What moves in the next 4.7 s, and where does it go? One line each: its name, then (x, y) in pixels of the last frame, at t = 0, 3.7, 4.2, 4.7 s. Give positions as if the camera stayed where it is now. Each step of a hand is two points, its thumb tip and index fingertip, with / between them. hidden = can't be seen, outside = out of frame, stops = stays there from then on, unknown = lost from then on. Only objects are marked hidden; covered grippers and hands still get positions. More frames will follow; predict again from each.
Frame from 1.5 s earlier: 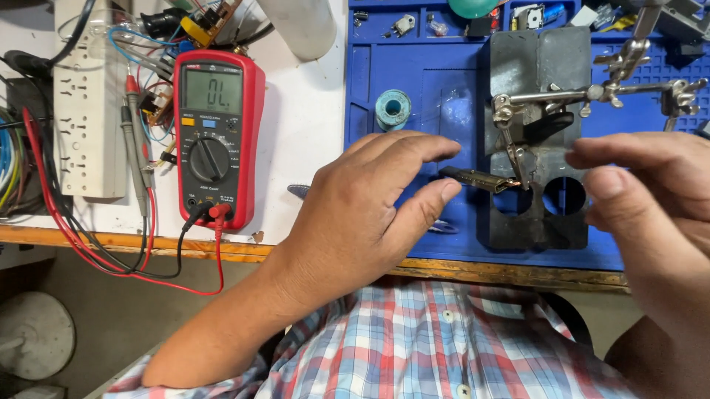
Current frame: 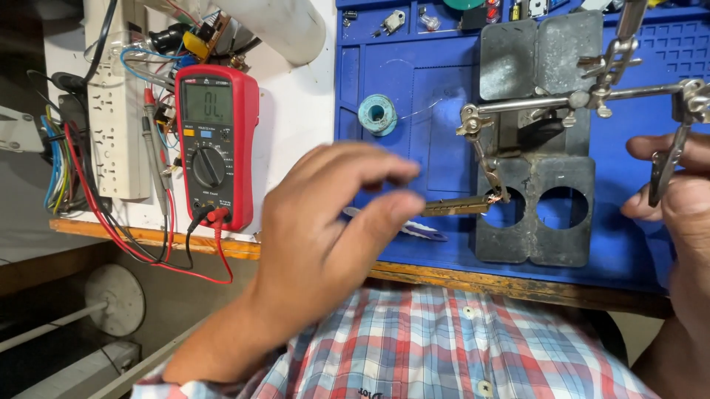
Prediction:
left hand: (414, 206)/(417, 177) (419, 161)/(432, 109) (501, 118)/(478, 147) (494, 138)/(422, 168)

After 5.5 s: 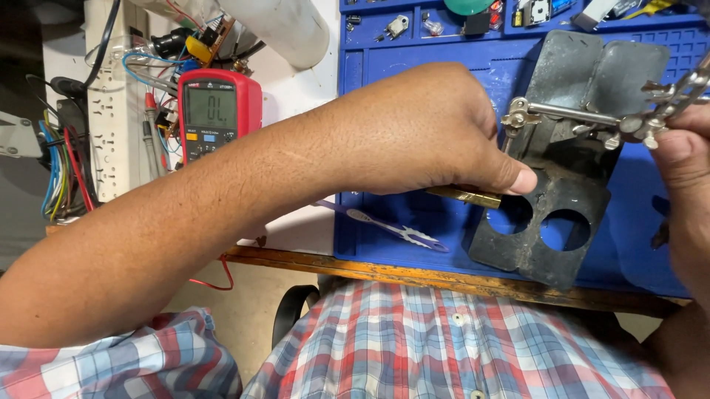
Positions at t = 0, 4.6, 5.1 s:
helping-hands soldering stand with magnifier and clips: (566, 153) (577, 39) (577, 39)
yellow-handled soldering iron: hidden outside (653, 186)
crumpled white tissue: hidden (68, 5) (473, 197)
left hand: (530, 182)/(443, 172) (80, 9)/outside (434, 193)/(490, 154)
right hand: (673, 128)/(659, 113) outside outside

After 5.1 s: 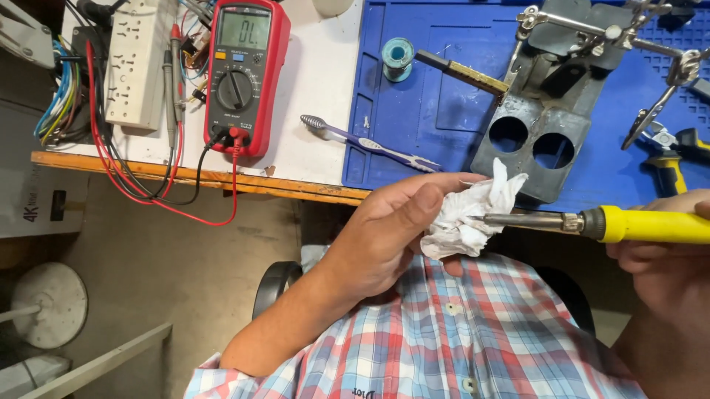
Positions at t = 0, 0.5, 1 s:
yellow-handled soldering iron: (610, 224) (593, 240) (628, 224)
crumpled white tissue: (472, 215) (471, 221) (505, 219)
left hand: (443, 206)/(484, 182) (469, 209)/(469, 219) (500, 261)/(492, 207)
right hand: outside/(679, 209) (683, 247)/(646, 241) outside/(682, 221)

